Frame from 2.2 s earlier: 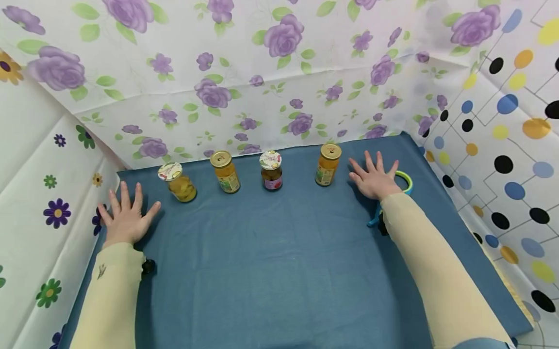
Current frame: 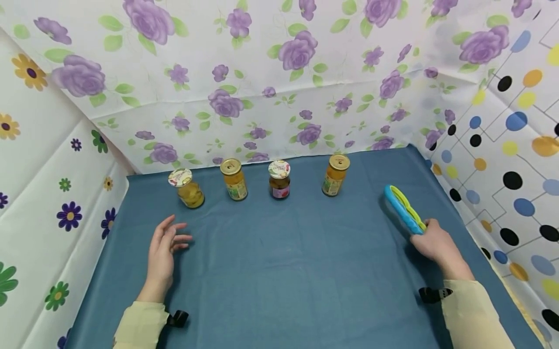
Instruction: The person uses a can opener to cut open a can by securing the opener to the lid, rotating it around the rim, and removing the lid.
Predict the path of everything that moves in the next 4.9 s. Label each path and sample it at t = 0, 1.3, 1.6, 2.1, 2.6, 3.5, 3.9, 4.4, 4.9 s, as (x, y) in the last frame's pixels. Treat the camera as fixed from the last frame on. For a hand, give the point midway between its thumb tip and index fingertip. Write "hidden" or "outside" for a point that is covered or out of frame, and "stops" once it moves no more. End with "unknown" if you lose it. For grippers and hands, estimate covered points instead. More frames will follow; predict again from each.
blue and green jar opener: (405, 210) (408, 210) (405, 211) (407, 210) (400, 200) (278, 218) (273, 222) stops
glass jar of yellow fruit: (190, 192) (187, 189) (187, 188) (188, 196) (204, 223) (275, 239) stops
white patterned jar lid: (180, 177) (180, 177) (180, 178) (176, 182) (199, 209) (275, 221) (280, 223) stops
left hand: (173, 218) (188, 184) (191, 184) (192, 188) (213, 216) (283, 228) stops
right hand: (416, 228) (414, 228) (410, 227) (411, 224) (402, 213) (300, 217) (292, 220) (287, 226) (291, 229)

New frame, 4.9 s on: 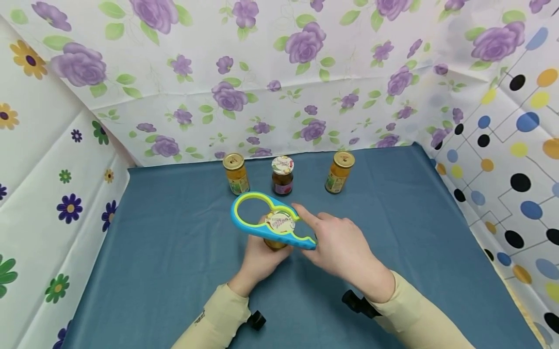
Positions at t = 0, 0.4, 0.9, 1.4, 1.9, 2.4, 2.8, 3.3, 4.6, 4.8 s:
blue and green jar opener: (273, 221) (274, 222) (278, 228) (277, 236) (274, 235) (276, 237) (277, 239) (281, 239) (290, 225) (290, 225)
glass jar of yellow fruit: (277, 239) (278, 240) (282, 246) (282, 252) (278, 250) (281, 252) (281, 255) (283, 254) (203, 203) (193, 203)
white patterned jar lid: (280, 223) (281, 224) (284, 229) (284, 235) (280, 234) (282, 236) (284, 238) (287, 237) (296, 226) (297, 225)
left hand: (285, 229) (286, 230) (290, 235) (293, 248) (288, 249) (290, 248) (291, 254) (293, 249) (214, 199) (204, 199)
right hand: (294, 227) (295, 227) (299, 230) (301, 230) (297, 228) (299, 231) (301, 233) (304, 230) (312, 221) (312, 221)

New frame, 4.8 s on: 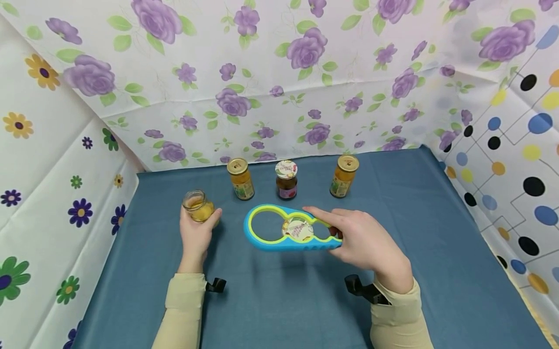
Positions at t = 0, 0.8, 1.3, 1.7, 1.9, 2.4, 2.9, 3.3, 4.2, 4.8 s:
blue and green jar opener: (292, 229) (294, 229) (291, 231) (292, 230) (292, 230) (293, 230) (293, 231) (294, 229) (289, 230) (282, 236)
glass jar of yellow fruit: (198, 207) (194, 209) (194, 210) (194, 210) (194, 210) (184, 210) stops
white patterned jar lid: (299, 230) (300, 229) (296, 232) (297, 231) (298, 231) (299, 230) (298, 231) (300, 230) (295, 230) (287, 236)
left hand: (209, 203) (204, 205) (199, 205) (197, 204) (199, 204) (190, 205) (185, 203) (174, 201) (267, 214) (278, 224)

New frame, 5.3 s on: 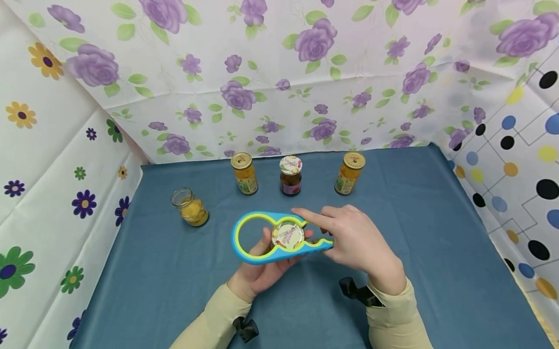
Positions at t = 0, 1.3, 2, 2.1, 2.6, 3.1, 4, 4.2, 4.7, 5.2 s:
blue and green jar opener: (281, 238) (275, 238) (274, 239) (274, 239) (274, 239) (276, 237) (283, 227) stops
white patterned jar lid: (287, 236) (281, 237) (281, 238) (281, 238) (279, 238) (278, 235) (270, 224) (271, 225) (265, 223) (218, 241)
left hand: (281, 223) (278, 224) (276, 223) (276, 223) (275, 223) (275, 221) (266, 213) (266, 214) (262, 216) (221, 234)

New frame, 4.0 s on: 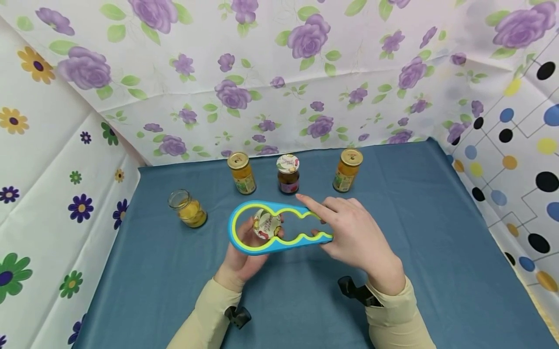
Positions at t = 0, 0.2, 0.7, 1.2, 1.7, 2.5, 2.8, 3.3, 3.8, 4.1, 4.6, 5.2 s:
blue and green jar opener: (280, 227) (281, 227) (281, 226) (281, 226) (280, 227) (280, 228) (280, 227) (280, 228) (280, 228) (281, 228) (284, 226) (291, 215)
white patterned jar lid: (267, 224) (268, 224) (263, 223) (216, 241) (195, 244) stops
left hand: (263, 212) (263, 213) (259, 216) (219, 234) (198, 238) (196, 236) (197, 236) (196, 234) (196, 235) (194, 239) (191, 240) (182, 238)

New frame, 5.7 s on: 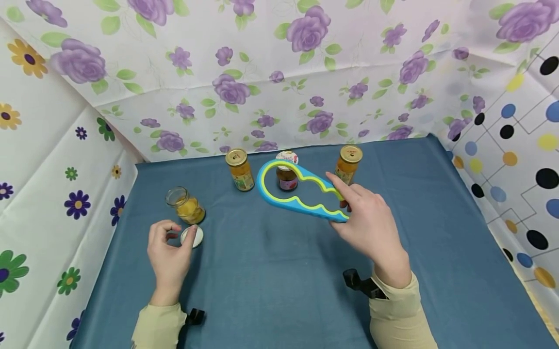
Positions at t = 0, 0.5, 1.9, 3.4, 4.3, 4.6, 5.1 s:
blue and green jar opener: (302, 191) (306, 187) (306, 193) (305, 204) (307, 201) (306, 200) (288, 215)
orange jar with gold lid: (240, 170) (240, 170) (239, 168) (240, 168) (240, 172) (248, 193) (270, 225)
left hand: (187, 228) (213, 216) (241, 167) (246, 168) (245, 169) (256, 188) (279, 222)
right hand: (326, 196) (329, 194) (327, 198) (324, 206) (327, 204) (327, 204) (311, 210)

